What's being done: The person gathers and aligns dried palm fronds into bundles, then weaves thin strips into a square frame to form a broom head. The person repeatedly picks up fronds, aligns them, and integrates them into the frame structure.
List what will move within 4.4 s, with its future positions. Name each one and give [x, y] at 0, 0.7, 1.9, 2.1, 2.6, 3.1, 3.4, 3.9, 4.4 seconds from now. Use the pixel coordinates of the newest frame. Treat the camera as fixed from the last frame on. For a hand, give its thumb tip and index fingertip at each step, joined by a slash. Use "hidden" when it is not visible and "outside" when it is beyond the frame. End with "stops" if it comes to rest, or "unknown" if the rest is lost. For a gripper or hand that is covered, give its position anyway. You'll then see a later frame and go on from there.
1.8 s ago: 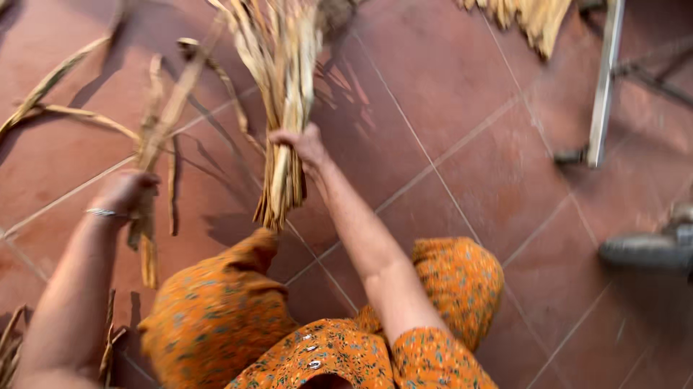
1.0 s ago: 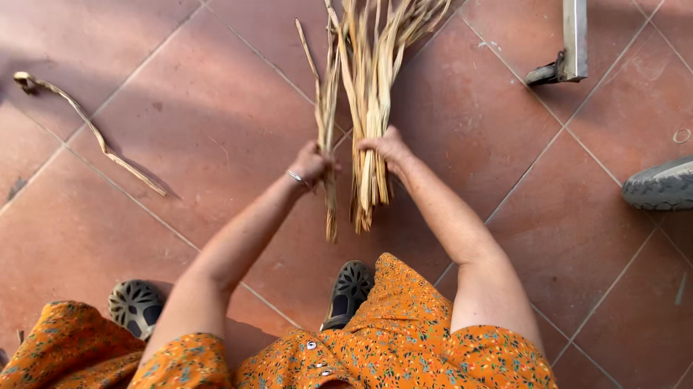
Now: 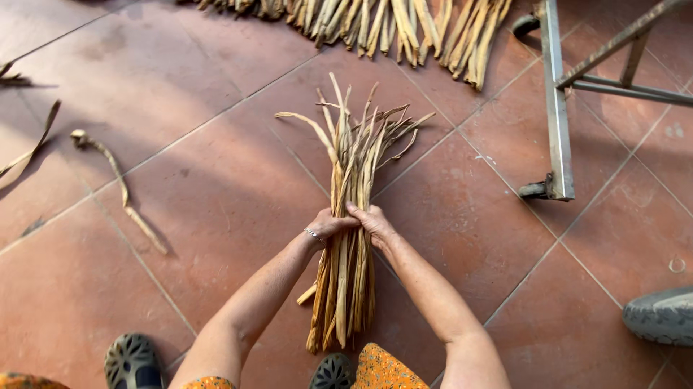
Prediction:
pale bundle of dried fronds: [350, 216] [349, 191] [313, 192] [315, 191] [325, 247] [338, 239] [411, 166] [439, 148] [441, 173]
left hand: [359, 218]/[357, 210] [367, 183]/[347, 110] [357, 182]/[346, 151] [349, 160]/[345, 150] [335, 146]/[336, 144] [333, 174]/[329, 173] [381, 116]/[378, 94] [336, 224]/[331, 214] [322, 228]/[322, 221]
right hand: [349, 197]/[345, 199] [360, 170]/[365, 143] [333, 151]/[322, 143] [343, 154]/[335, 119] [344, 240]/[315, 205] [312, 255]/[309, 255] [370, 208]/[368, 188] [415, 197]/[421, 185] [434, 203]/[457, 194]

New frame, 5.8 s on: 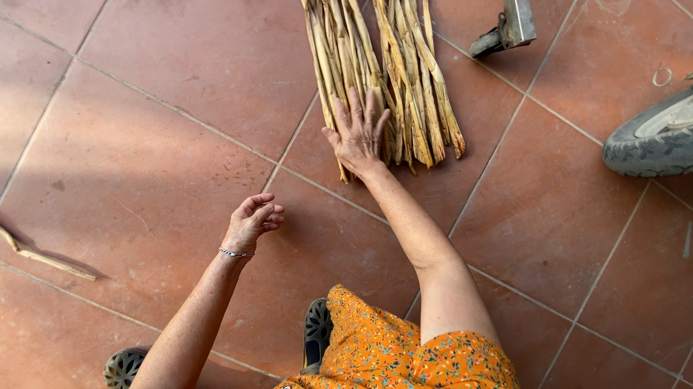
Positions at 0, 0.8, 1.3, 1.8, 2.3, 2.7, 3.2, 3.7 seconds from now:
pale bundle of dried fronds: [384, 81] [267, 51] outside stops
short crooked frond with curled tip: [38, 257] [38, 257] [38, 257] [38, 257] outside outside outside outside
left hand: [271, 205]/[272, 197] [165, 242]/[166, 232] outside outside outside outside outside outside
right hand: [324, 131]/[338, 98] [336, 86]/[342, 53] [192, 167]/[172, 151] [138, 227]/[100, 205] [108, 193]/[88, 190] outside outside outside

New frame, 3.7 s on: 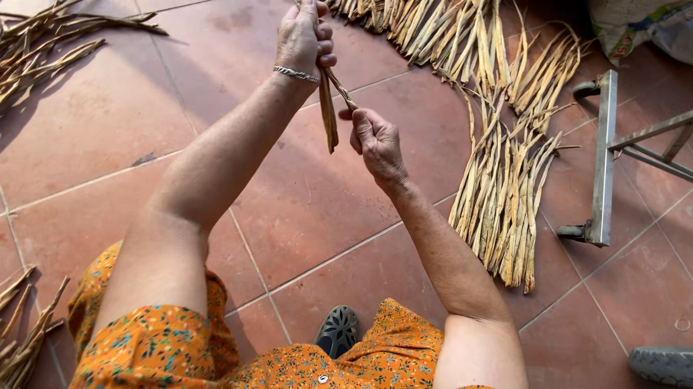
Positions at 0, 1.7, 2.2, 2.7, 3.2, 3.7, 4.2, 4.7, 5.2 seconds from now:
short crooked frond with curled tip: [339, 89] [425, 196] hidden hidden hidden hidden hidden hidden hidden
long twisted dried frond: [324, 86] [421, 183] [435, 197] [452, 157] hidden hidden hidden hidden hidden
brownish bundle of dried fronds: outside outside outside outside outside outside outside outside [25, 110]
right hand: [353, 111]/[340, 116] [410, 243]/[409, 241] [422, 241]/[427, 248] [417, 216]/[424, 202] [402, 180]/[404, 167] [289, 179]/[282, 166] [215, 245]/[206, 215] [221, 257]/[211, 229] [225, 264]/[213, 239]

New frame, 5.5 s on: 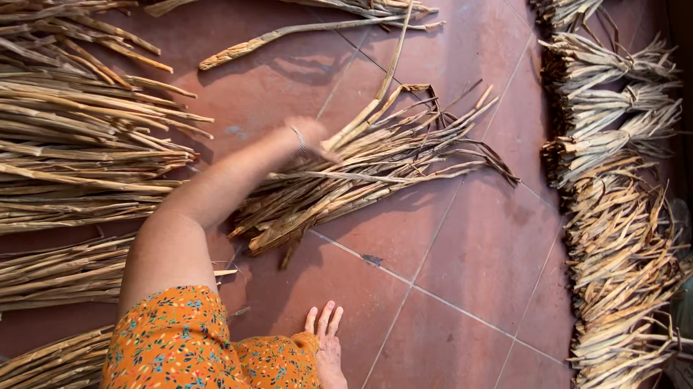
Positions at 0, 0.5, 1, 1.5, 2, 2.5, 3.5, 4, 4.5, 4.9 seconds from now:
brownish bundle of dried fronds: [352, 173] [343, 170] [366, 239] [368, 261] [395, 286] [459, 371] outside outside outside outside
left hand: [331, 158]/[312, 131] [280, 135]/[284, 121] [322, 290]/[315, 255] [347, 265]/[333, 234] [374, 312]/[381, 286] [401, 372]/[419, 357] outside outside outside outside/[464, 388]
right hand: [305, 338]/[316, 311] [297, 341]/[312, 307] [354, 291]/[361, 285] [372, 277]/[379, 279] [392, 293]/[383, 273] outside/[457, 337] outside outside outside outside

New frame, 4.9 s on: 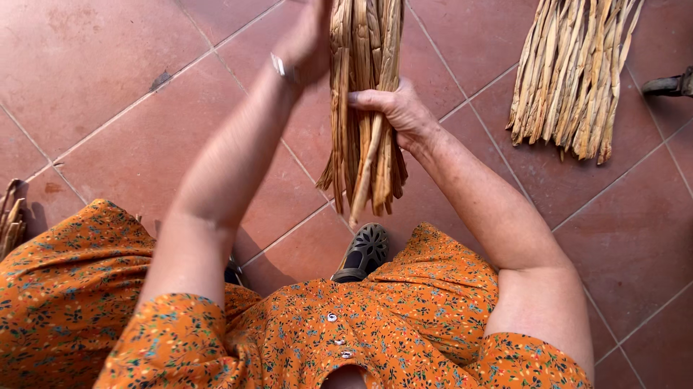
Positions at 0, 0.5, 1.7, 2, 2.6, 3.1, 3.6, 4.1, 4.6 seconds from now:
brownish bundle of dried fronds: [366, 97] [352, 126] [326, 105] [333, 101] [346, 127] [345, 107] [353, 110] [332, 112] [331, 112]
thin brown dried frond: hidden hidden [578, 32] [479, 51] [417, 92] [422, 86] [426, 84] [411, 80] hidden
left hand: [332, 16]/[358, 21] [362, 140]/[363, 134] [337, 138]/[333, 132] [347, 151]/[343, 145] [357, 159]/[354, 152] [366, 163]/[366, 152] [365, 155]/[378, 157] [318, 132]/[370, 130] [298, 66]/[327, 49]
right hand: [356, 100]/[356, 88] [361, 102]/[350, 105] outside [476, 45]/[485, 28] [361, 159]/[376, 150] [345, 201]/[382, 143] [357, 201]/[366, 164] [372, 206]/[368, 177] [390, 221]/[376, 195]

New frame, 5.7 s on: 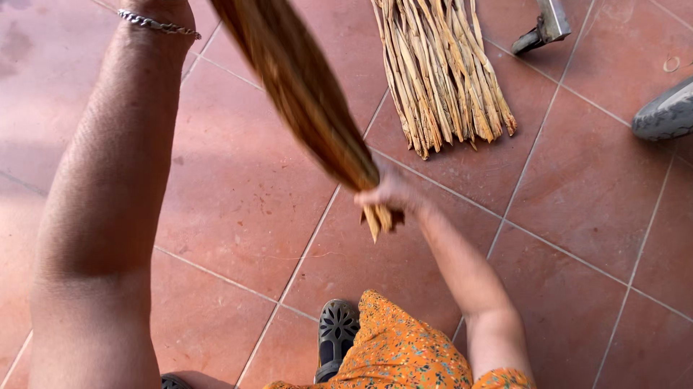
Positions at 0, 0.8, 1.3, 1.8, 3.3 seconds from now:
brownish bundle of dried fronds: [303, 92] [338, 105] [320, 98] [309, 111] [295, 99]
right hand: [360, 203]/[353, 160] [343, 125]/[364, 119] [355, 132]/[359, 124] [380, 126]/[393, 109] [335, 168]/[336, 155]

